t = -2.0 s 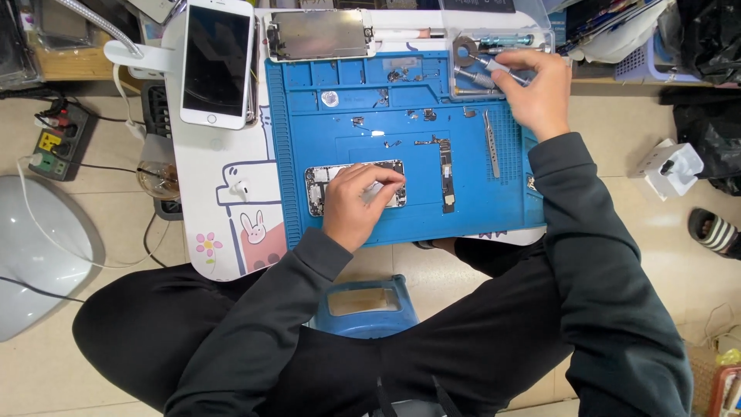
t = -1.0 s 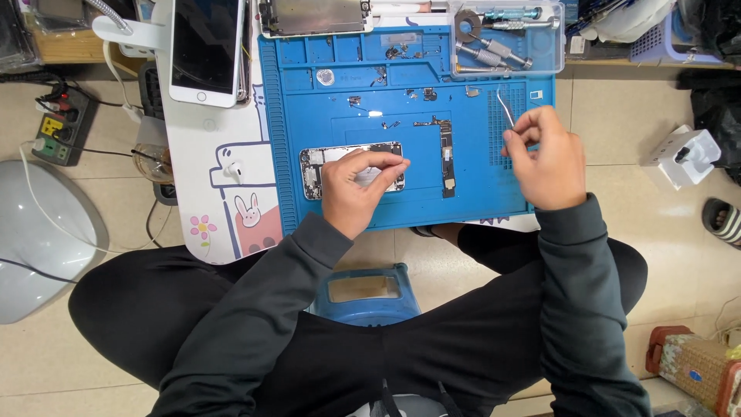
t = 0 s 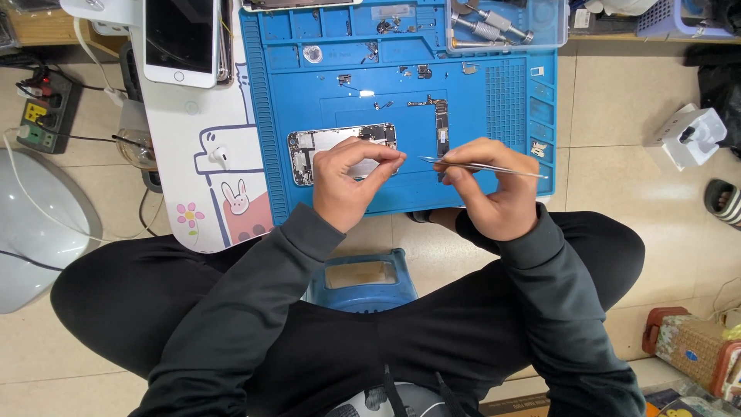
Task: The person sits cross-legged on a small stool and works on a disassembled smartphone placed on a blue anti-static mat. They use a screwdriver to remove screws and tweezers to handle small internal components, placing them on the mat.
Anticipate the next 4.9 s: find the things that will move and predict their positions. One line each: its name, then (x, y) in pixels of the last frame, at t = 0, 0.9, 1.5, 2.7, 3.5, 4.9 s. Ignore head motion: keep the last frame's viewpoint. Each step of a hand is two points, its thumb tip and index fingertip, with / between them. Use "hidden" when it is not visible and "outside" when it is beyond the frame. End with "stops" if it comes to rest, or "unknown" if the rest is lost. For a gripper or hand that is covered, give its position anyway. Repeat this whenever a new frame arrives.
curved metal tweezers: (484, 168) (462, 161) (462, 157) (487, 156) (527, 188) (509, 116)
left hand: (400, 159)/(402, 154) (396, 165)/(402, 161) (399, 167)/(403, 162) (390, 173)/(392, 142) (389, 176)/(391, 149) (390, 175)/(384, 139)
right hand: (445, 165)/(444, 159) (424, 163)/(421, 162) (426, 161)/(421, 162) (452, 156)/(448, 154) (509, 179)/(506, 179) (496, 104)/(491, 95)

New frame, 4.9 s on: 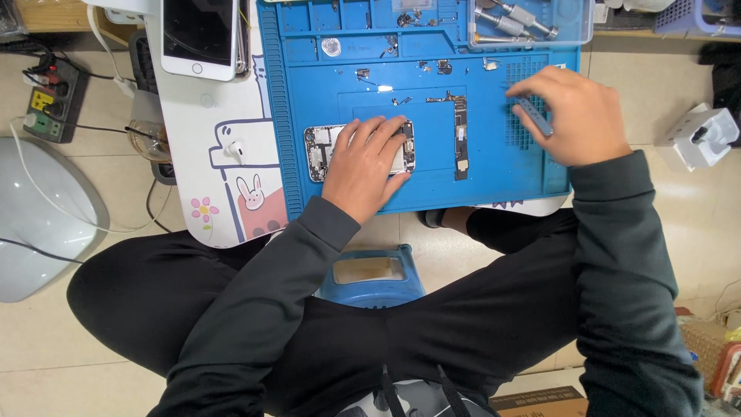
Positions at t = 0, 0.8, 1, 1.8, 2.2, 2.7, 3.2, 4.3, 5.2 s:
curved metal tweezers: (533, 115) (511, 99) (504, 102) (506, 112) stops
silver precision screwdriver: (523, 17) (523, 17) (523, 17) (523, 17) (518, 16) (571, 8) (462, 121) (453, 117) (446, 119)
right hand: (519, 103)/(514, 94) (514, 116)/(528, 107) (510, 119)/(529, 108) (517, 69)/(543, 70) (527, 17)/(530, 6) (562, 6)/(572, 10) (453, 116)/(451, 117) (433, 122)/(433, 118) (428, 126)/(429, 123)

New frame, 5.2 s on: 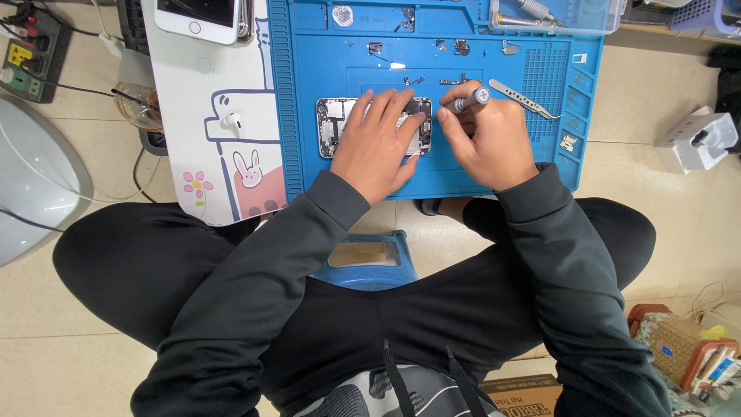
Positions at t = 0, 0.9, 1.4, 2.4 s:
silver precision screwdriver: (465, 102) (464, 104) (461, 103) (452, 109)
right hand: (444, 108)/(446, 105) (443, 112)/(444, 108) (436, 116)/(455, 79) (446, 104)/(451, 102)

